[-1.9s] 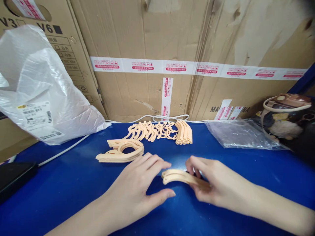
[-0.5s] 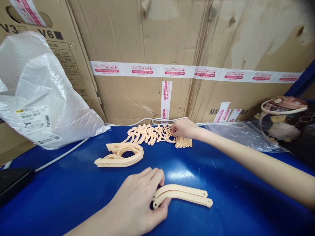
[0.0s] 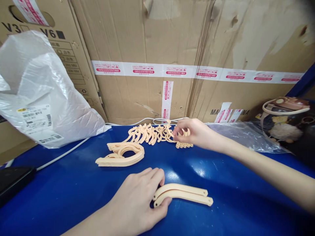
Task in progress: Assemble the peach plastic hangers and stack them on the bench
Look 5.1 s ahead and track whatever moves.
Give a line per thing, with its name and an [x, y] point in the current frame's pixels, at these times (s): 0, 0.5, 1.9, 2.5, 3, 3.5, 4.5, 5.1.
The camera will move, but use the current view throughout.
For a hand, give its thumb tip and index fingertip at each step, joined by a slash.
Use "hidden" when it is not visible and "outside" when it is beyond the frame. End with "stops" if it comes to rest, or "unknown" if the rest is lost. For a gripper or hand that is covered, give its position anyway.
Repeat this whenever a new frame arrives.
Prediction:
peach hanger hook: [180, 132] [182, 169] [187, 172] stops
small wavy peach hanger extension: hidden hidden hidden hidden [140, 131] [148, 124] [164, 159] [164, 159]
small wavy peach hanger extension: hidden hidden hidden hidden hidden hidden [138, 132] [147, 118]
left hand: [163, 197]/[161, 193] [164, 197]/[161, 194] [145, 130]/[138, 132] [145, 127]/[142, 126] [145, 128]/[142, 127] [154, 119]/[152, 124] [143, 127]/[139, 125] [148, 110]/[146, 112]
right hand: [176, 138]/[175, 139] [194, 175]/[192, 179] [201, 159]/[210, 169] stops

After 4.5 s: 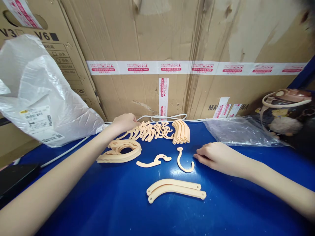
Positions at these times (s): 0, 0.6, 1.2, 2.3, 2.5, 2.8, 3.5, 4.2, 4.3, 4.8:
peach curved hanger arm: [177, 189] [177, 189] [177, 189] [177, 189] [177, 189] [177, 189] [183, 193] [137, 194] [137, 190] [135, 177]
peach hanger hook: [181, 167] [181, 167] [181, 167] [181, 167] [181, 167] [178, 166] [175, 159] [176, 148] [176, 148] [177, 150]
small wavy peach hanger extension: [134, 130] [142, 116] [157, 160] [155, 159] stops
left hand: [140, 124]/[136, 123] [143, 108]/[141, 110] [162, 162]/[164, 160] [151, 169]/[155, 162] [151, 170]/[155, 159] [152, 170]/[157, 158] [161, 193]/[160, 195] [150, 152]/[152, 171] [150, 158]/[147, 185] [158, 186]/[149, 191]
right hand: [196, 154]/[205, 163] [196, 154]/[205, 163] [166, 165]/[164, 157] [162, 152]/[162, 154] [166, 149]/[166, 148] [181, 154]/[177, 154] [171, 163]/[173, 164] [171, 162]/[173, 165] [171, 163]/[173, 165] [171, 166]/[175, 160]

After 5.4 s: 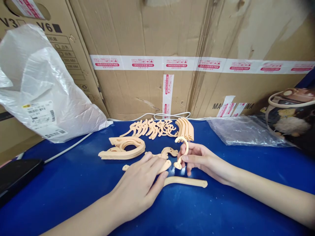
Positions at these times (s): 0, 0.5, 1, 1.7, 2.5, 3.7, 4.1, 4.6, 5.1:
peach curved hanger arm: [148, 168] [151, 167] [156, 166] [154, 168] [152, 169] [156, 170] [154, 172] [153, 170] [154, 169]
left hand: [165, 171]/[169, 172] [167, 175]/[173, 173] [169, 175]/[176, 168] [170, 177]/[175, 167] [169, 173]/[171, 165] [172, 179]/[176, 169] [171, 181]/[175, 168] [168, 176]/[174, 165] [164, 176]/[175, 166]
right hand: [181, 159]/[183, 156] [182, 159]/[182, 153] [183, 158]/[179, 150] [182, 160]/[179, 151] [179, 163]/[176, 152] [182, 160]/[172, 143] [180, 162]/[172, 147] [183, 154]/[179, 142] [182, 157]/[178, 146]

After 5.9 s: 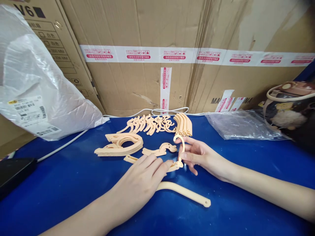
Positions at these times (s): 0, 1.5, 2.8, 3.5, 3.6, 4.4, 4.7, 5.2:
peach curved hanger arm: [152, 165] [151, 167] [169, 194] [152, 189] [150, 193] [150, 196] [149, 194] [141, 188]
peach curved hanger arm: [184, 191] [184, 191] [183, 171] [188, 176] [188, 176] [187, 181] [187, 180] [191, 176]
peach hanger hook: [183, 144] [184, 141] [182, 138] [169, 142] [169, 144] [172, 149] stops
left hand: [163, 172]/[172, 164] [161, 170]/[171, 160] [181, 169]/[177, 173] [174, 161]/[174, 163] [172, 162]/[174, 161] [176, 171]/[177, 171] [177, 172]/[180, 178] [173, 171]/[172, 188]
right hand: [180, 155]/[175, 143] [177, 152]/[173, 140] [177, 187]/[171, 182] [181, 180]/[185, 185] [181, 180]/[181, 184] [181, 185]/[177, 181] [182, 185]/[179, 184] [180, 181]/[182, 178]

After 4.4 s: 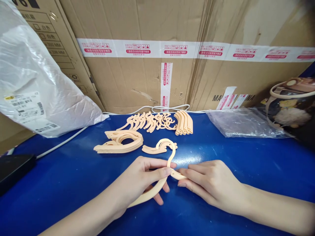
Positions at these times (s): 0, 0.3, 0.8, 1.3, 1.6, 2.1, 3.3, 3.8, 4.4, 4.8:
peach curved hanger arm: [150, 193] [149, 191] [141, 185] [142, 175] [143, 176] [159, 182] [190, 166] [191, 173] [195, 168] [195, 168]
peach curved hanger arm: [188, 178] [188, 177] [191, 173] [191, 162] [184, 148] [183, 147] [194, 143] [193, 142] [194, 138] [194, 138]
peach hanger hook: [172, 146] [173, 146] [174, 147] [171, 147] [175, 148] [176, 145] [187, 146] [189, 153] [191, 148] [191, 149]
small wavy peach hanger extension: [159, 151] [159, 151] [159, 151] [159, 151] [159, 151] [159, 151] [163, 151] [157, 156] [165, 167] [165, 168]
left hand: [176, 168]/[178, 169] [177, 169]/[180, 176] [173, 168]/[173, 186] [170, 171]/[159, 185] [174, 175]/[161, 187] [178, 191]/[175, 184] [156, 161]/[169, 153] [163, 157]/[166, 147] [168, 167]/[167, 175] [168, 166]/[165, 180]
right hand: [182, 182]/[177, 179] [182, 182]/[179, 181] [181, 179]/[182, 175] [185, 171]/[185, 157] [189, 166]/[180, 160] [191, 163]/[185, 163] [187, 173]/[183, 166] [190, 176]/[186, 174] [188, 173]/[179, 166] [188, 173]/[179, 165]

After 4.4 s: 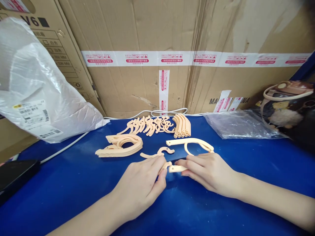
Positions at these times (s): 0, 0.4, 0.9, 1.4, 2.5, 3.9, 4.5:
peach curved hanger arm: [191, 168] [191, 169] [191, 172] [191, 174] [188, 174] [178, 180] [184, 185]
peach curved hanger arm: [190, 140] [190, 140] [189, 144] [189, 146] [183, 145] [188, 138] [179, 158]
peach hanger hook: [187, 150] [187, 150] [185, 153] [185, 155] [180, 154] [182, 140] [176, 173]
small wavy peach hanger extension: [163, 168] [163, 169] [164, 176] [165, 179] [162, 180] [174, 167] [173, 168]
left hand: [166, 168]/[165, 176] [166, 167]/[163, 180] [168, 174]/[162, 182] [168, 179]/[162, 183] [170, 182]/[164, 185] [168, 184]/[169, 182] [168, 181]/[180, 180]
right hand: [184, 174]/[176, 167] [184, 173]/[177, 166] [184, 177]/[178, 172] [185, 179]/[182, 177] [191, 150]/[186, 153] [192, 149]/[185, 146] [189, 166]/[184, 170]

